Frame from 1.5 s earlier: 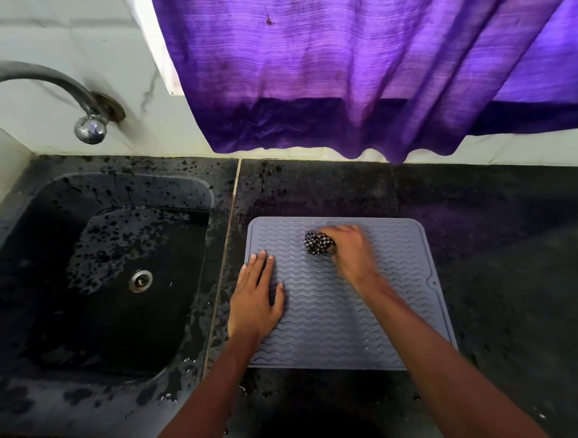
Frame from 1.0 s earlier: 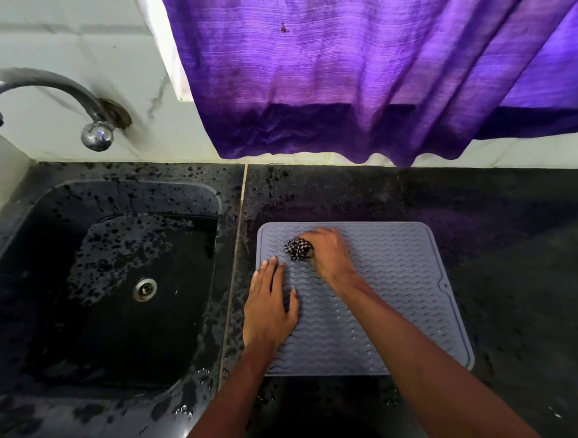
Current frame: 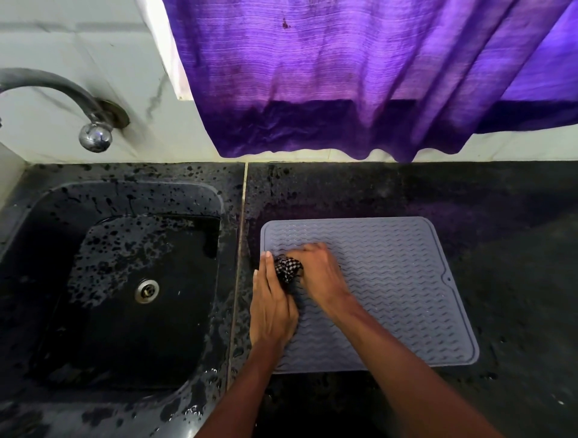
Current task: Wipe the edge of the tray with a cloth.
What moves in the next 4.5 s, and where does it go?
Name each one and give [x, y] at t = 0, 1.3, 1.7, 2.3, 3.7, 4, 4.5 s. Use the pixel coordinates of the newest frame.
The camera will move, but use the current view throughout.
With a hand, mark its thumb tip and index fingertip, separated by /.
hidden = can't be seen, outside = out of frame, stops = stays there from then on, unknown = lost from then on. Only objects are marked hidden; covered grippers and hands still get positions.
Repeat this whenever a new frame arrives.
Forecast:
black-and-white checkered cloth: [288, 269] [379, 265] [410, 257] [408, 275] [322, 277] [300, 279] [278, 293]
left hand: [279, 295]/[266, 257] [296, 287]/[282, 261] [296, 287]/[281, 262] [295, 288]/[281, 265] [278, 283]/[277, 266] [270, 283]/[265, 259] [253, 286]/[257, 268]
right hand: [300, 274]/[285, 251] [399, 274]/[374, 257] [420, 264]/[403, 250] [424, 287]/[401, 266] [337, 285]/[317, 269] [315, 288]/[300, 263] [294, 297]/[280, 271]

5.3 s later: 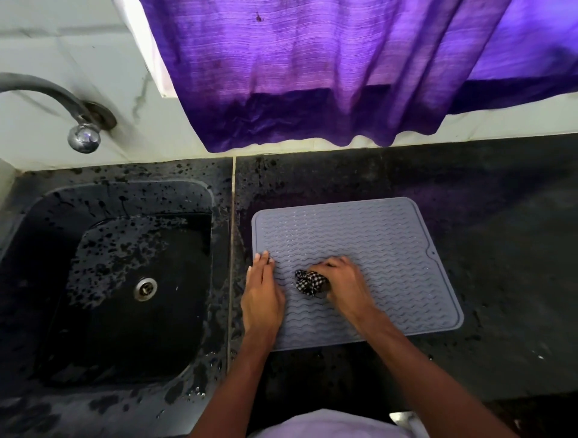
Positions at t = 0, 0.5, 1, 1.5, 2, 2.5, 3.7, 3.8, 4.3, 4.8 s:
black-and-white checkered cloth: [311, 283] [347, 274] [375, 267] [404, 262] [401, 278] [371, 291] [285, 299] [277, 299] [273, 320] [300, 318]
left hand: [270, 282]/[269, 261] [289, 277]/[275, 256] [289, 277]/[277, 256] [285, 275]/[275, 257] [283, 277]/[274, 261] [281, 276]/[275, 260] [267, 271]/[271, 258] [266, 272]/[272, 259] [267, 269]/[271, 260] [268, 279]/[272, 259]
right hand: [325, 291]/[308, 263] [369, 290]/[345, 263] [395, 280]/[373, 256] [426, 275]/[403, 253] [422, 291]/[400, 267] [390, 304]/[369, 279] [301, 306]/[281, 283] [299, 306]/[276, 282] [289, 329]/[270, 299] [320, 333]/[297, 306]

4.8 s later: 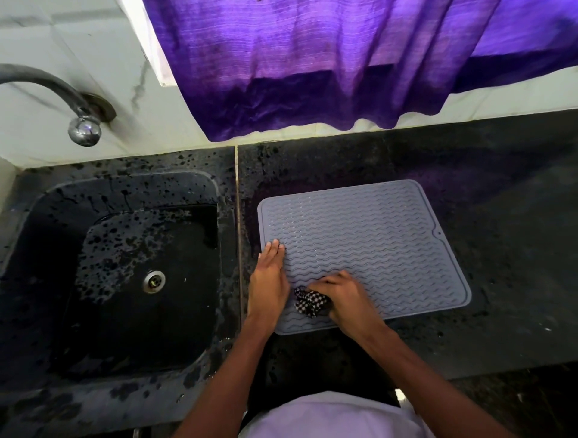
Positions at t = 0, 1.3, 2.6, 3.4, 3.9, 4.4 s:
black-and-white checkered cloth: [312, 302] [406, 272] [369, 310] [292, 321] [365, 272] [470, 235]
left hand: [278, 266]/[281, 246] [297, 270]/[281, 249] [281, 276]/[287, 257] [278, 271]/[289, 255] [317, 274]/[310, 255] [323, 278]/[311, 255]
right hand: [331, 315]/[308, 290] [429, 289]/[402, 262] [395, 322]/[368, 297] [318, 324]/[294, 307] [388, 293]/[370, 261] [472, 224]/[470, 223]

